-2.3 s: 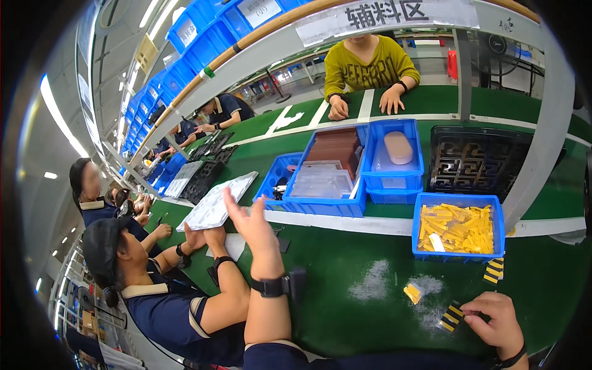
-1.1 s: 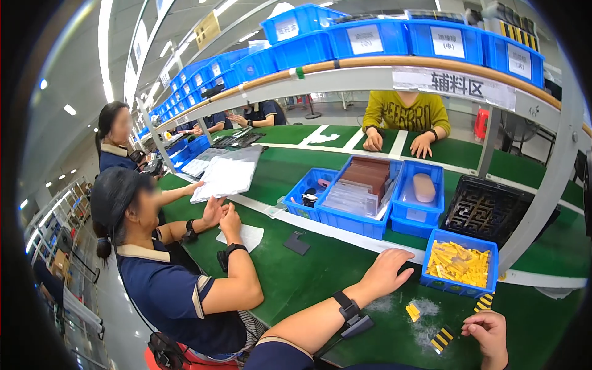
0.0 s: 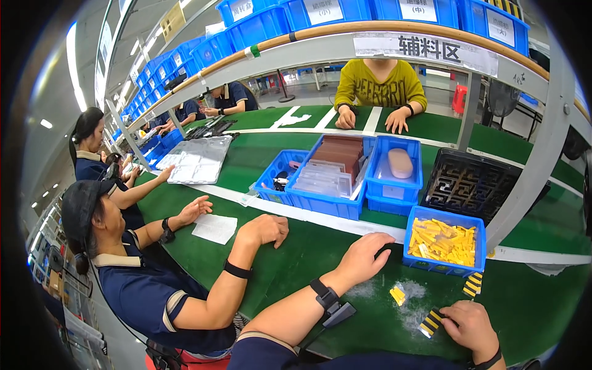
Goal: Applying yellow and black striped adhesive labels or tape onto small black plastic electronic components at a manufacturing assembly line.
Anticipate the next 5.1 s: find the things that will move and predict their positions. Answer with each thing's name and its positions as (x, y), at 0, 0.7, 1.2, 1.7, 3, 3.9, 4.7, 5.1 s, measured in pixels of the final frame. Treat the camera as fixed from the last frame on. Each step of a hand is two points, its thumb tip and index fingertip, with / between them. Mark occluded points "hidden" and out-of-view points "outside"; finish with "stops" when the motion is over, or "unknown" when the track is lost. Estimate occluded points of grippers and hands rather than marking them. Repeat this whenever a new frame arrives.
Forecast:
left hand: (388, 252)/(391, 240) (386, 252)/(391, 241) (395, 266)/(406, 242) (399, 267)/(410, 246) (397, 269)/(412, 249) (254, 183)/(244, 176) (320, 216)/(316, 193) (320, 219)/(319, 196)
right hand: (445, 322)/(445, 314) (447, 321)/(449, 312) (461, 306)/(466, 280) (465, 296)/(471, 267) (459, 293)/(464, 264) stops

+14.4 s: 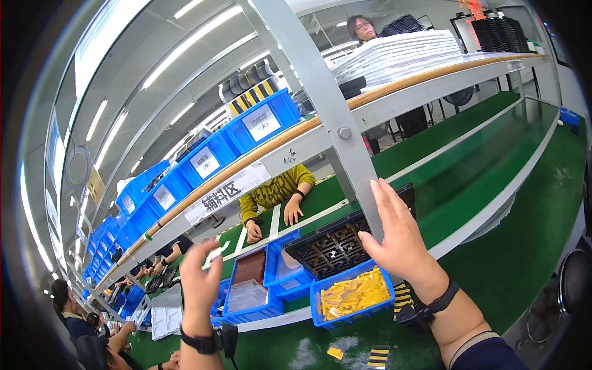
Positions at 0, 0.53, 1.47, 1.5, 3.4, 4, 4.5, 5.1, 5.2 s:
thick stack of yellow and black striped label sheets: (246, 80) (248, 79) (208, 70) (204, 75) (352, 358) (355, 363) (348, 362) (342, 356) (342, 357)
left hand: (218, 259)/(215, 246) (236, 91)/(231, 60) (199, 85)/(189, 70) (193, 94)/(182, 78) (346, 366)/(348, 351) (354, 359)/(358, 345) (344, 363)/(348, 339) (332, 359)/(341, 337) (332, 360)/(341, 338)
right hand: (365, 234)/(376, 183) (358, 238)/(366, 185) (356, 239)/(361, 188) (357, 239)/(361, 188) (356, 358)/(339, 331) (358, 369)/(337, 354) outside/(332, 352) (362, 357)/(341, 330) (360, 358)/(339, 328)

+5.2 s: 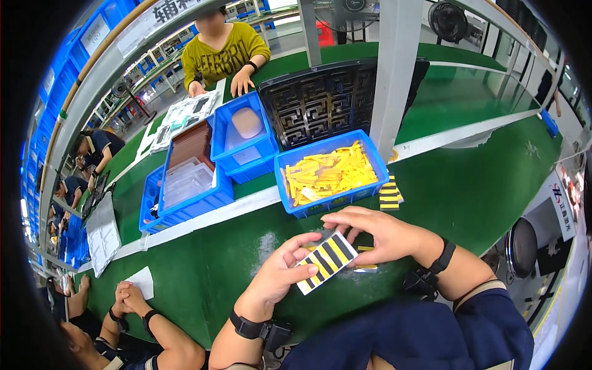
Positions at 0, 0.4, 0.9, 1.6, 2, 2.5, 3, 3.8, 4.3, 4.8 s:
thick stack of yellow and black striped label sheets: (326, 262) (317, 258) (313, 257) (333, 256) (329, 252) (329, 252) (330, 247) (317, 235) (332, 243) (332, 263)
few yellow and black striped label sheets: (390, 193) (390, 193) (390, 193) (390, 193) (389, 186) (400, 192) (401, 200) (338, 240) (342, 248) hidden
left hand: (317, 267)/(319, 236) (304, 263)/(310, 236) (300, 262)/(305, 235) (329, 271)/(320, 236) (326, 267)/(315, 231) (326, 263)/(313, 230) (327, 257)/(312, 227) (320, 251)/(298, 221) (329, 258)/(304, 219) (324, 280)/(299, 223)
right hand: (352, 264)/(325, 220) (349, 262)/(323, 224) (350, 229)/(335, 218) (372, 162)/(371, 143) (378, 198)/(397, 183) (396, 200)/(411, 189) (395, 202)/(409, 195) (336, 239)/(336, 234) (333, 250)/(325, 232) (353, 262)/(345, 250)

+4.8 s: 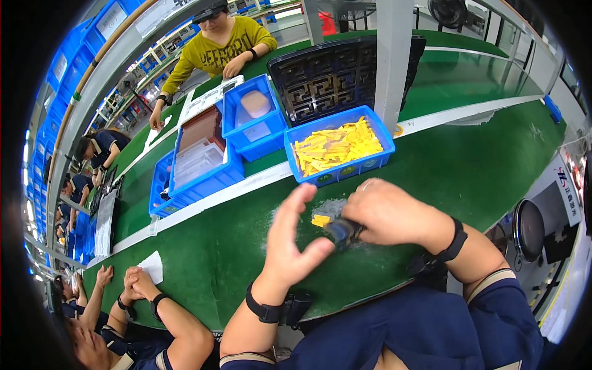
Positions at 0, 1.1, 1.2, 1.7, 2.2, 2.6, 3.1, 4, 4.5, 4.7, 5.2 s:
thick stack of yellow and black striped label sheets: (342, 231) (358, 224) (358, 223) (357, 223) (355, 223) (356, 221) (352, 227) (340, 231) (333, 235) (330, 234) (407, 147)
left hand: (335, 245)/(309, 188) (347, 242)/(345, 209) (346, 242)/(345, 208) (352, 243)/(345, 209) (351, 243)/(345, 212) (350, 243)/(345, 212) (349, 243)/(341, 201) (341, 245)/(333, 210) (339, 246)/(328, 214) (337, 245)/(325, 208) (315, 218)/(292, 182)
right hand: (363, 230)/(354, 218) (360, 196)/(349, 187) (363, 200)/(353, 188) (357, 184)/(347, 183) (357, 184)/(343, 184) (356, 186)/(342, 185) (349, 202)/(340, 184) (351, 235)/(329, 200) (345, 236)/(315, 206) (348, 234)/(322, 202) (410, 144)/(402, 136)

